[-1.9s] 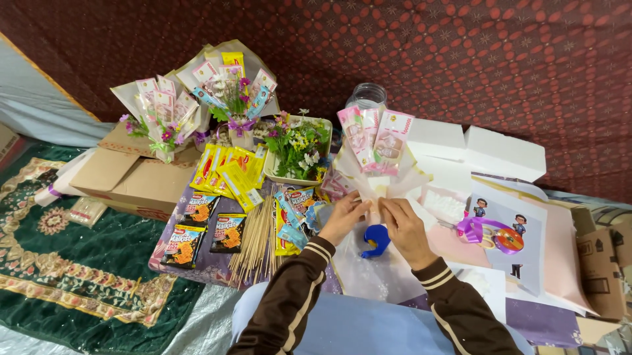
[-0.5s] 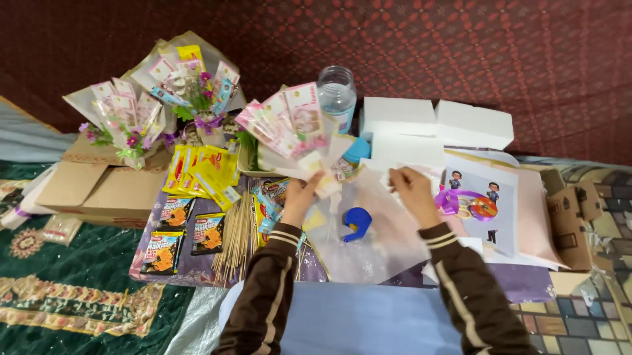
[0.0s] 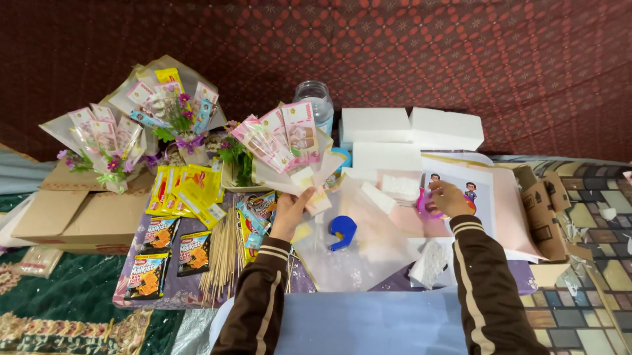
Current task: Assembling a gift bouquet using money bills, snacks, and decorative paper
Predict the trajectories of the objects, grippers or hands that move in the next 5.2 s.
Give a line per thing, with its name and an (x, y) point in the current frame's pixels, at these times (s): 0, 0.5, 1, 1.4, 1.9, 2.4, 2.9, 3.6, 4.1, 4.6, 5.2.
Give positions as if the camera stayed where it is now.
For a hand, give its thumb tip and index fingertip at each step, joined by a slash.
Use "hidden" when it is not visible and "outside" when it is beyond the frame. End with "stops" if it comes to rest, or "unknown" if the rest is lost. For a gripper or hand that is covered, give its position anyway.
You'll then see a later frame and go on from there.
pink banknotes on a white foam block: (290, 148) (295, 150) (293, 143) (263, 139) (273, 136) (295, 138) (297, 135) (297, 136) (297, 137) (296, 136) (288, 136)
translucent gold-edged wrapping paper: (298, 173) (304, 173) (304, 167) (281, 161) (293, 160) (313, 163) (314, 163) (312, 163) (312, 162) (310, 161) (301, 161)
pink-handled knife: (422, 197) (422, 196) (439, 153) (323, 206) (319, 207) (327, 203) (329, 202) (328, 202) (330, 201) (331, 201) (330, 207)
left hand: (315, 184)/(305, 180) (319, 187)/(313, 183) (306, 183)/(301, 173) (290, 175)/(276, 168) (298, 180)/(286, 168) (317, 190)/(315, 183) (314, 184)/(311, 178) (315, 184)/(305, 172) (312, 180)/(305, 171) (311, 180)/(301, 172) (301, 187)/(297, 179)
right hand: (434, 199)/(427, 192) (430, 189)/(431, 186) (429, 174)/(429, 166) (332, 209)/(331, 207) (329, 215)/(325, 213) (335, 209)/(333, 211) (336, 206)/(335, 208) (335, 208)/(334, 207) (336, 206)/(336, 205) (337, 207)/(336, 206) (337, 214)/(335, 217)

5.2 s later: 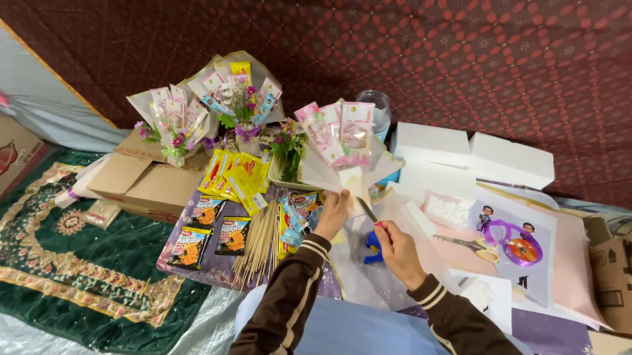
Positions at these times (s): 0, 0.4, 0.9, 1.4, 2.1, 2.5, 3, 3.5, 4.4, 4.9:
pink banknotes on a white foam block: (340, 143) (382, 156) (419, 148) (428, 141) (417, 141) (382, 150) (401, 147) (361, 136) (353, 140) (355, 148)
translucent gold-edged wrapping paper: (348, 170) (378, 182) (416, 184) (415, 178) (400, 175) (361, 188) (375, 182) (361, 173) (350, 181) (348, 178)
pink-handled knife: (375, 221) (405, 216) (429, 219) (439, 213) (442, 204) (420, 202) (426, 212) (445, 213) (444, 237) (444, 237)
left hand: (343, 195)/(340, 186) (355, 203)/(366, 217) (374, 205)/(374, 202) (364, 200)/(369, 202) (364, 203)/(371, 203) (363, 207)/(365, 200) (369, 223)/(360, 192) (364, 200)/(357, 190) (369, 200)/(359, 190) (378, 205)/(364, 193)
right hand: (378, 228)/(376, 232) (376, 223)/(394, 219) (394, 214)/(415, 213) (410, 210)/(426, 207) (420, 206)/(428, 203) (406, 209)/(407, 207) (396, 218)/(411, 212) (434, 207)/(422, 205) (384, 225)/(384, 223) (378, 226)/(378, 225)

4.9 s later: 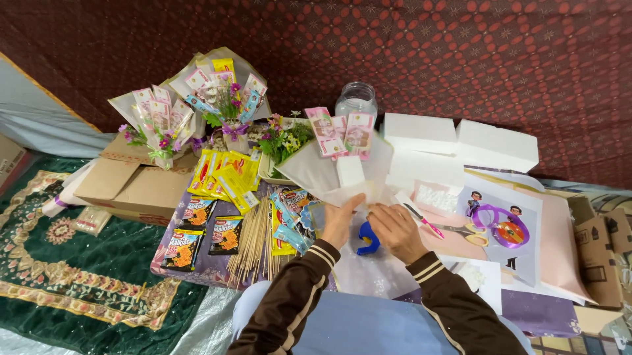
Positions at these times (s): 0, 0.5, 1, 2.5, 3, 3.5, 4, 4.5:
pink banknotes on a white foam block: (343, 141) (357, 132) (488, 131) (405, 192) (393, 208) (394, 216) (399, 184) (401, 190)
translucent gold-edged wrapping paper: (334, 172) (332, 167) (404, 185) (472, 222) stops
left hand: (367, 196)/(353, 186) (358, 203)/(342, 192) (412, 221)/(406, 211) (386, 233)/(377, 214) (383, 240)/(368, 219) (387, 240)/(373, 220) (384, 230)/(375, 213) (385, 229)/(367, 208)
right hand: (367, 218)/(367, 217) (393, 202)/(396, 194) (442, 180)/(457, 178) (475, 183)/(487, 174) (390, 222)/(389, 203) (377, 205)/(370, 194) (372, 209)/(378, 208) (373, 209)/(380, 212)

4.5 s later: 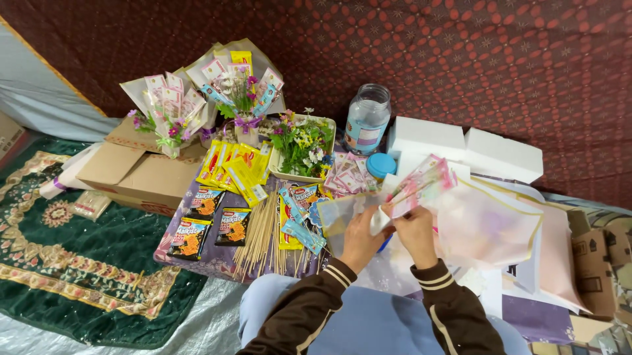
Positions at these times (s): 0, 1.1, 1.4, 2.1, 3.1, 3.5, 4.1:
pink banknotes on a white foam block: (414, 191) (415, 179) (412, 176) (402, 178) (398, 194) (405, 198) (381, 173)
left hand: (396, 229)/(379, 207) (395, 231)/(383, 218) (396, 232)/(384, 219) (392, 232)/(381, 222) (400, 238)/(389, 229) (402, 242)/(393, 230) (380, 212)/(377, 209)
right hand: (385, 209)/(391, 212) (392, 184)/(397, 184) (383, 183)/(390, 187) (379, 193)/(386, 201) (383, 182)/(396, 183) (387, 187)/(402, 192) (432, 191)/(429, 196)

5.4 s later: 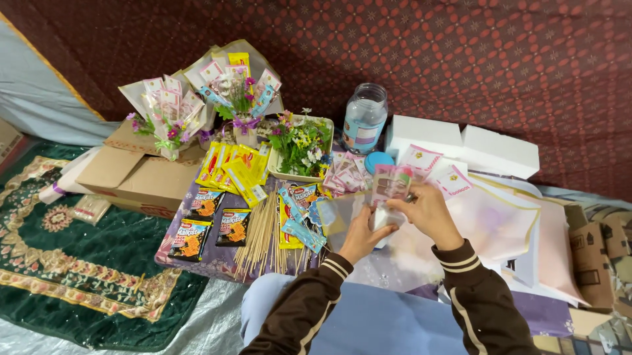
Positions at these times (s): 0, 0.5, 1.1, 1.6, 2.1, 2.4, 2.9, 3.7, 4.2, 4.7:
pink banknotes on a white foam block: (410, 185) (413, 181) (411, 174) (410, 183) (406, 185) (409, 187) (405, 187) (400, 177) (400, 177) (389, 175)
left hand: (398, 229)/(379, 213) (399, 233)/(387, 217) (400, 229)/(391, 214) (397, 232)/(392, 215) (397, 230)/(389, 212) (402, 233)/(395, 217) (397, 233)/(392, 214) (395, 232)/(389, 217) (394, 230)/(386, 217) (389, 218)/(382, 205)
right hand: (385, 201)/(395, 201) (387, 187)/(401, 199) (385, 181)/(398, 192) (398, 159)/(414, 174) (396, 159)/(407, 171) (398, 152)/(408, 166) (393, 153)/(404, 169) (373, 171)/(386, 186) (375, 181)/(386, 194) (373, 191)/(388, 199)

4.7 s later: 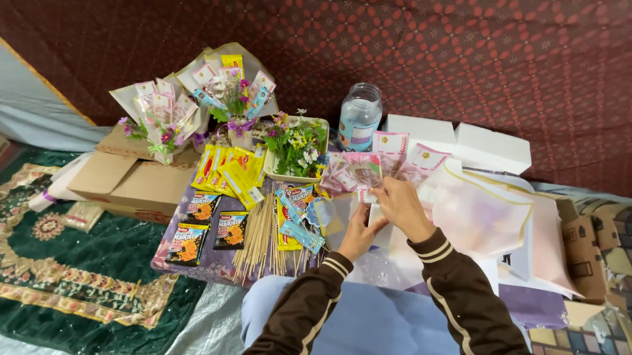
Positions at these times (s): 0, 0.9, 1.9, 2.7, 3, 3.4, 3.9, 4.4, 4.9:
pink banknotes on a white foam block: (387, 173) (402, 176) (359, 170) (359, 170) (361, 172) (362, 173) (379, 165) (346, 154) (386, 172)
left hand: (387, 216)/(380, 202) (397, 227)/(385, 211) (357, 183)/(341, 182) (361, 188)/(346, 184) (357, 188)/(352, 191) (357, 189)/(355, 194) (364, 195)/(348, 185) (349, 191)/(354, 186) (386, 220)/(363, 191)
right hand: (371, 189)/(386, 197) (378, 191)/(393, 202) (367, 219)/(367, 205) (365, 219)/(370, 201) (367, 218)/(371, 202) (373, 217)/(373, 200) (374, 211)/(389, 195) (385, 211)/(383, 207) (420, 205)/(424, 190)

